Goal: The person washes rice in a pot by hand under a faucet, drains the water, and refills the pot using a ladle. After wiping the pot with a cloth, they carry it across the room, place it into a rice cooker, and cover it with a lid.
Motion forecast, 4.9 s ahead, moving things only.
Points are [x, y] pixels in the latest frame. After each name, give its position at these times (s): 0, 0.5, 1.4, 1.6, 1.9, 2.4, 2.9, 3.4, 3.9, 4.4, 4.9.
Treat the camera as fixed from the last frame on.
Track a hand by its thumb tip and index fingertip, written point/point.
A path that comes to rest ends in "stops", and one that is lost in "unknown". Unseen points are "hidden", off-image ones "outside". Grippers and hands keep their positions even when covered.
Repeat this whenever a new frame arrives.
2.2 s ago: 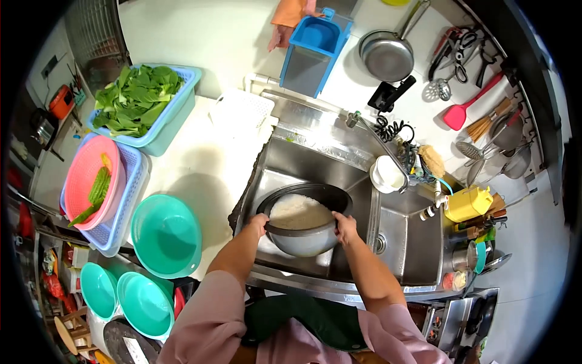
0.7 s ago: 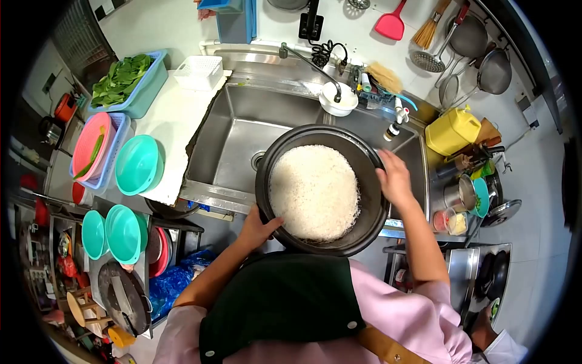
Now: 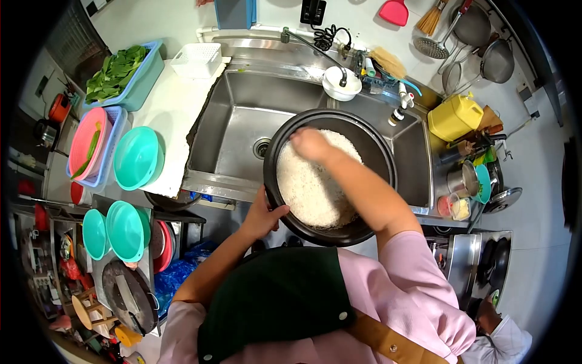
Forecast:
pink cloth with grey stripe: [132, 265] [132, 265] [132, 265] [132, 265] [132, 265] [126, 269] [109, 248] [288, 204] [416, 222] [439, 259] [408, 241]
left hand: [286, 207]/[271, 185] [285, 208]/[270, 185] [252, 213]/[248, 204] [219, 238]/[215, 231] [148, 265]/[143, 266] [119, 272]/[124, 274] [86, 243]/[85, 237] [243, 161]/[254, 158] [395, 204]/[393, 201] [459, 234]/[457, 235] [362, 161]/[359, 145]
right hand: [294, 138]/[299, 142] [324, 162]/[320, 154] [335, 177]/[330, 173] [304, 163]/[294, 159] [344, 192]/[341, 183] [338, 184]/[338, 177] [340, 163]/[346, 167] [336, 188]/[338, 160] [437, 217]/[423, 215] [465, 261]/[467, 261] [400, 236]/[403, 234]

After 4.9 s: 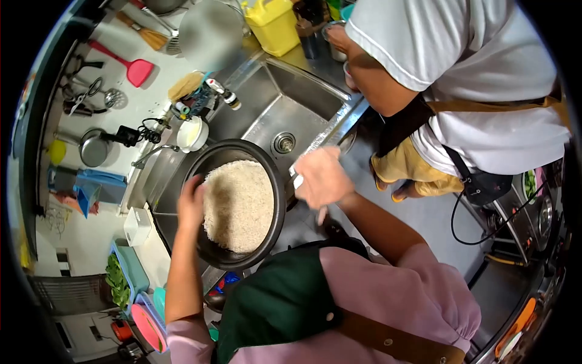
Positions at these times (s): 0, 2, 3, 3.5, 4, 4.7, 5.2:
dark rice cooker inner pot: [233, 204] [210, 246] [209, 242] [238, 217] [192, 257] [200, 281] [175, 294]
pink cloth with grey stripe: [320, 177] [325, 250] hidden hidden [280, 255] [210, 237] [155, 218]
left hand: [208, 191]/[198, 184] [130, 209]/[143, 208] [81, 180]/[89, 184] [162, 280]/[147, 271] [126, 231]/[137, 237] [93, 221]/[107, 233] [96, 258]/[106, 265]
right hand: [308, 183]/[309, 178] [264, 251]/[275, 244] [216, 261]/[207, 238] [220, 245]/[213, 228] [248, 237]/[250, 216] [145, 220]/[146, 228] [137, 210]/[139, 223]

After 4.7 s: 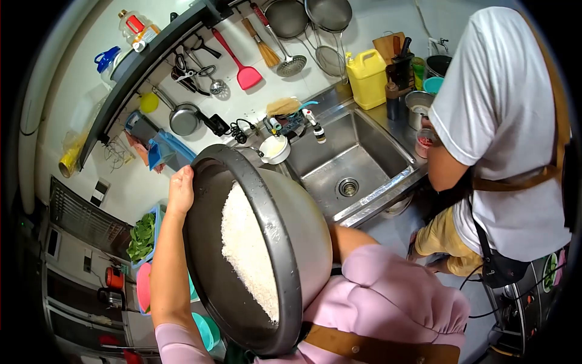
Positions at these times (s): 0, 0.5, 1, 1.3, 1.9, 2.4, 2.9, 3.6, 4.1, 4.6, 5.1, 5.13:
dark rice cooker inner pot: [255, 250] [225, 254] [210, 273] [215, 286] [241, 268] [295, 238] [304, 206] [299, 206] stops
pink cloth with grey stripe: [290, 217] [257, 185] [281, 240] [300, 230] [303, 232] hidden hidden hidden hidden hidden hidden hidden
left hand: [187, 164]/[188, 181] [162, 196]/[164, 208] [151, 243]/[156, 256] [160, 257]/[164, 265] [184, 227]/[189, 236] [255, 185]/[249, 193] [255, 174]/[255, 182] [245, 220]/[239, 215] [243, 266]/[244, 263] [249, 275]/[249, 272] stops
right hand: [245, 181]/[237, 190] [242, 171]/[233, 183] [252, 252]/[240, 234] [295, 241]/[288, 221] [279, 213]/[275, 223] [351, 207]/[339, 217] [344, 178]/[344, 186] [323, 217]/[328, 214] [291, 205]/[289, 203] [277, 203]/[272, 198] [282, 235]/[283, 237] [282, 232]/[284, 234]

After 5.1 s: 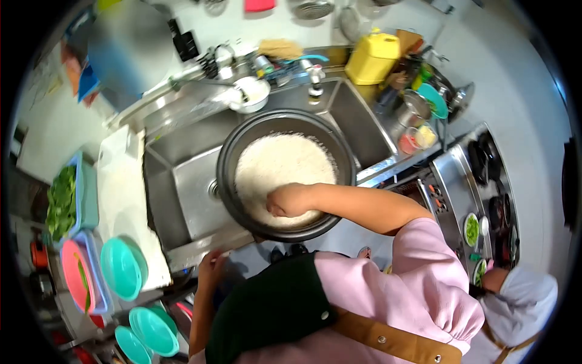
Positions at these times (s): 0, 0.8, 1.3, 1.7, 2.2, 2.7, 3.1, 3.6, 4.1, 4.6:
long-handled steel ladle: [445, 127] [445, 127] [449, 108] [449, 99] [443, 86] [468, 76] [499, 75] [450, 165] [399, 202] [401, 140]
left hand: [220, 257]/[218, 252] [197, 193]/[194, 190] [318, 135]/[309, 133] [351, 116]/[346, 113] [362, 127]/[355, 126] [333, 176]/[329, 177] [274, 259]/[271, 257] [280, 284]/[276, 281] [281, 289]/[277, 286] [276, 264]/[273, 262]
right hand: [276, 212]/[275, 213] [352, 151]/[356, 143] [448, 137]/[451, 133] [448, 125]/[449, 121] [447, 90]/[448, 91] [475, 87]/[476, 89] [517, 89]/[513, 84] [495, 213]/[475, 207] [453, 263]/[434, 243] [457, 254]/[459, 219]

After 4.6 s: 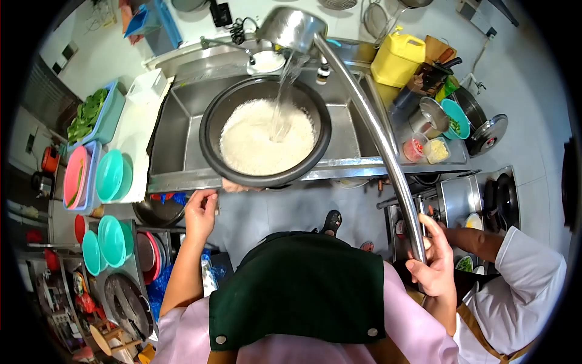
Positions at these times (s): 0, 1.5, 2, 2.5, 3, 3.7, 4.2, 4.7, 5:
long-handled steel ladle: [355, 96] [487, 97] [507, 73] [393, 108] [351, 121] [500, 75] [485, 96] [476, 106] [487, 93]
left hand: [214, 197]/[213, 194] [206, 168]/[197, 172] [191, 195]/[186, 193] [191, 208]/[186, 206] [201, 215]/[196, 212] [217, 220]/[213, 220] unknown
right hand: [409, 262]/[423, 215] [492, 115]/[492, 118] [537, 109]/[522, 96] [467, 192]/[429, 172] [424, 240]/[409, 196] [477, 140]/[487, 134] unknown

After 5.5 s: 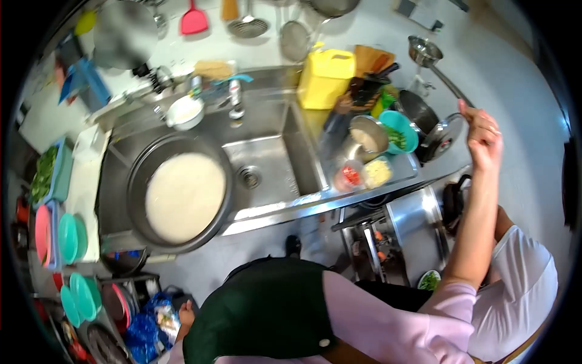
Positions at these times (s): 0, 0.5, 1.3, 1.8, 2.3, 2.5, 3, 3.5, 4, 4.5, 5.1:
long-handled steel ladle: [443, 76] [240, 184] [232, 176] [336, 76] [425, 117] [418, 119] [438, 120] [453, 103] [435, 54] [241, 169] [236, 152]
left hand: [189, 302]/[191, 307] [178, 311]/[180, 316] [186, 310]/[189, 314] [192, 298]/[192, 302] [212, 290]/[215, 295] [222, 286]/[223, 291] [232, 288]/[230, 294] [219, 285]/[219, 289] [210, 300]/[209, 304] [209, 302]/[208, 306] [213, 304]/[212, 308]
right hand: [484, 115]/[463, 101] [360, 276]/[306, 250] [332, 309]/[316, 263] [387, 263]/[404, 210] [420, 132]/[421, 134] [419, 121]/[420, 123] [441, 116]/[442, 118] [471, 105]/[472, 105] [505, 121]/[479, 97] [395, 231]/[325, 213] [394, 242]/[338, 219]

